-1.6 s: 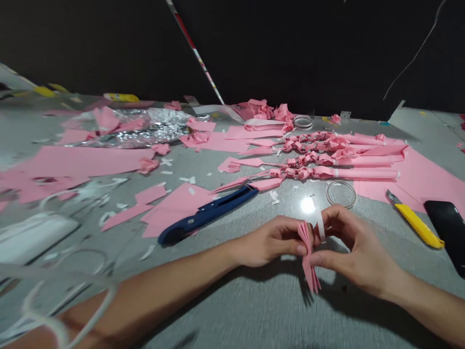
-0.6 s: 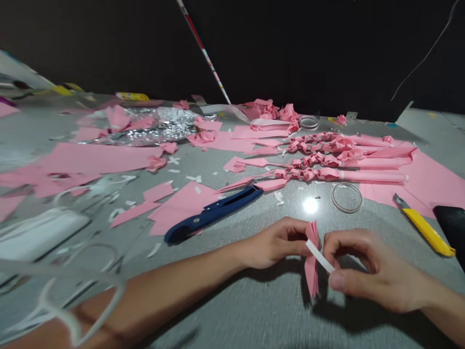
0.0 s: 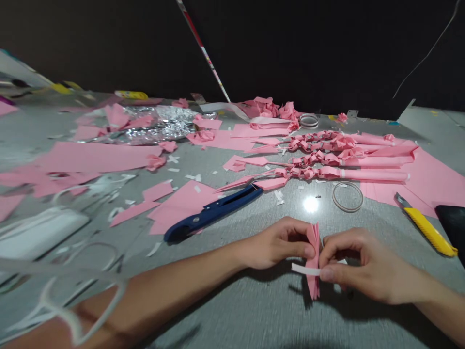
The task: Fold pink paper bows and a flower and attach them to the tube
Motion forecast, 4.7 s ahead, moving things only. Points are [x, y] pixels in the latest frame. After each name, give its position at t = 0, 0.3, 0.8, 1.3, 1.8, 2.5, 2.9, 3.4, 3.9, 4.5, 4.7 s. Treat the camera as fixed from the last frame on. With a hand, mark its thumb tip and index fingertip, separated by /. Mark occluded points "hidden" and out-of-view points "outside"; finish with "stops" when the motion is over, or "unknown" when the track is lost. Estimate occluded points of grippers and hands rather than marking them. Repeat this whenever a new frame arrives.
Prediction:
pleated pink paper piece: [313, 260] [313, 260] [312, 260] [312, 260] [312, 239] [313, 240] [314, 232] [316, 228] [317, 233] stops
white tape strip: [309, 270] [311, 258] [309, 260] [307, 263] [310, 250] [311, 250] [314, 246] [322, 231] [318, 237] stops
left hand: [323, 255]/[312, 263] [323, 253]/[312, 259] [322, 255]/[311, 261] [321, 255]/[310, 263] [318, 234]/[308, 246] [319, 241]/[323, 253] [319, 238]/[319, 251] [307, 228]/[314, 221] [302, 237]/[315, 235] [310, 233]/[316, 239] [311, 233]/[316, 240]
right hand: [310, 278]/[317, 284] [307, 270]/[320, 273] [307, 265]/[321, 273] [309, 263]/[316, 267] [322, 246]/[323, 256] [318, 246]/[321, 250] [316, 246]/[317, 254] [334, 240]/[325, 246] [327, 240]/[321, 244] [327, 237]/[321, 242] [324, 239]/[322, 244]

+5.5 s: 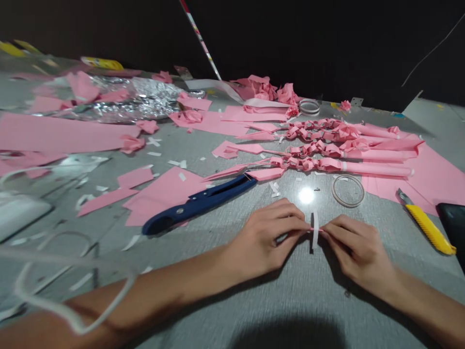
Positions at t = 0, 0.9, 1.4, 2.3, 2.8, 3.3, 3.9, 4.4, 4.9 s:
pleated pink paper piece: [315, 230] [313, 233] [314, 231] [309, 230] [313, 229] [306, 263] [308, 236] [317, 225] [316, 229]
white tape strip: [316, 231] [318, 227] [320, 223] [321, 220] [320, 223] [311, 264] [310, 247] [304, 250] [314, 236]
left hand: [307, 227]/[315, 234] [311, 232]/[314, 221] [299, 234]/[315, 242] [317, 235]/[300, 197] [314, 236]/[303, 201] [317, 291]/[278, 251] [318, 240]/[310, 220] [290, 214]/[300, 203] [300, 241]/[314, 252]
right hand: [325, 233]/[315, 239] [321, 230]/[316, 246] [325, 237]/[311, 242] [320, 236]/[313, 250] [321, 230]/[320, 255] [311, 267]/[313, 288] [315, 235]/[306, 258] [323, 229]/[317, 243] [318, 231]/[312, 246]

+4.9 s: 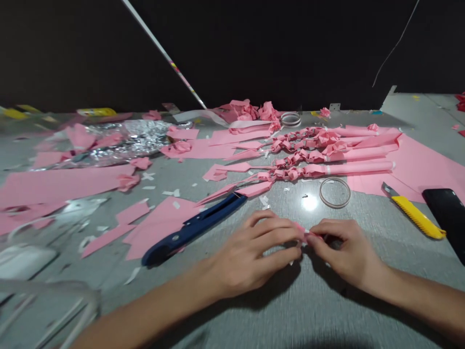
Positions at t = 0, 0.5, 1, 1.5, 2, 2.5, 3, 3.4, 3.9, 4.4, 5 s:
pleated pink paper piece: [304, 234] [304, 246] [306, 258] [307, 259] [307, 261] [307, 264] [308, 263] [309, 264] [309, 261] [309, 260] [293, 261]
white tape strip: [303, 240] [301, 251] [300, 267] [302, 274] [301, 278] [302, 279] [300, 290] [301, 290] [301, 290] [302, 288] [298, 278]
left hand: [288, 249]/[303, 257] [291, 249]/[305, 251] [295, 245]/[300, 256] [296, 251]/[297, 266] [297, 255]/[295, 274] [294, 256]/[290, 278] [298, 256]/[292, 276] [295, 259]/[291, 273] [299, 258]/[293, 270] [299, 257]/[294, 268] [300, 243]/[294, 260]
right hand: [307, 236]/[304, 251] [305, 244]/[300, 260] [309, 258]/[303, 272] [309, 260]/[304, 274] [308, 263]/[303, 277] [308, 266]/[306, 280] [308, 266]/[304, 282] [307, 264]/[304, 280] [307, 262]/[303, 278] [304, 259]/[302, 277] [299, 257]/[296, 267]

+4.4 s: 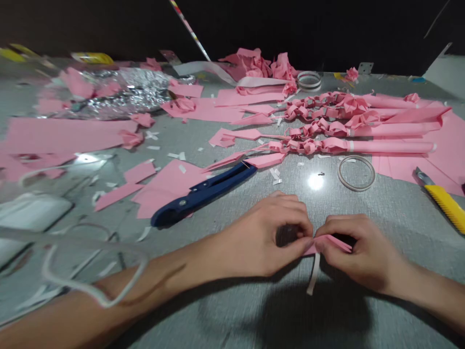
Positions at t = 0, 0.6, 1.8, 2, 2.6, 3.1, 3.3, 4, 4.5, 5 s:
pleated pink paper piece: [324, 243] [307, 243] [315, 234] [312, 235] [309, 231] [317, 240] [319, 239] [315, 245] [314, 237] [314, 240]
white tape strip: [315, 271] [313, 261] [316, 234] [315, 235] [315, 231] [317, 244] [317, 245] [313, 256] [317, 243] [314, 247]
left hand: [314, 239]/[308, 250] [316, 225]/[308, 241] [314, 231]/[316, 234] [316, 230]/[314, 235] [319, 232]/[315, 224] [304, 245]/[320, 238] [304, 241]/[318, 251] [309, 241]/[312, 254] [304, 207]/[313, 214] [312, 229]/[317, 241]
right hand: [318, 242]/[315, 259] [315, 240]/[311, 249] [321, 231]/[314, 247] [320, 234]/[314, 251] [326, 233]/[314, 242] [337, 244]/[315, 244] [340, 244]/[318, 245] [337, 257]/[317, 252] [337, 239]/[318, 241] [335, 239]/[317, 243]

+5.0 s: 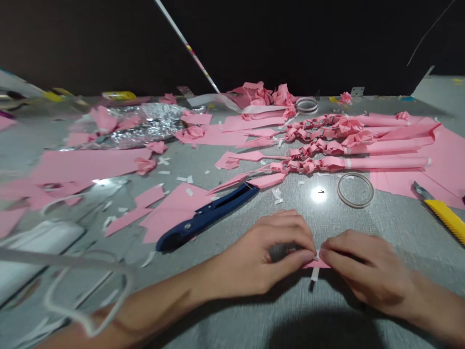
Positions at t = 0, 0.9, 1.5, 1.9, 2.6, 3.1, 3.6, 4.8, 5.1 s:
pleated pink paper piece: [316, 262] [321, 267] [321, 271] [319, 272] [322, 262] [312, 243] [317, 247] [334, 218] [328, 230]
white tape strip: [316, 269] [323, 286] [325, 242] [323, 243] [330, 237] [312, 225] [316, 236] [328, 233] [320, 251]
left hand: [314, 250]/[319, 263] [309, 271]/[306, 256] [314, 262]/[321, 275] [318, 260]/[318, 276] [298, 264]/[320, 265] unknown
right hand: [338, 260]/[319, 265] [357, 279]/[329, 267] [349, 296]/[322, 273] [350, 304]/[321, 280] [352, 297]/[323, 268] [309, 258]/[319, 272] [320, 262]/[333, 271] [335, 233]/[331, 253] [321, 237]/[328, 261]

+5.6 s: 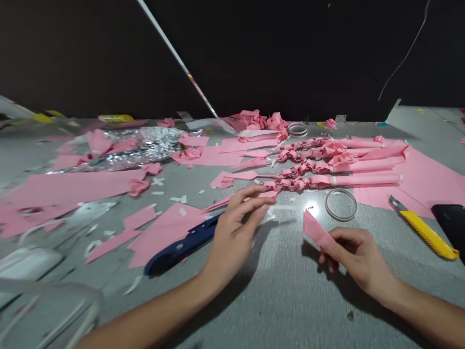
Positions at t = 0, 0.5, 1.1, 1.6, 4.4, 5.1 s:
pleated pink paper piece: [318, 234] [308, 240] [311, 256] [314, 257] [309, 244] [312, 245]
left hand: [266, 205]/[276, 204] [298, 243]/[297, 236] [298, 247]/[306, 239] [300, 250]/[303, 238] unknown
right hand: [317, 239]/[318, 261] [317, 256]/[304, 253] [303, 281]/[297, 256] [303, 280]/[301, 258] [308, 262]/[301, 229] [320, 257]/[304, 220]

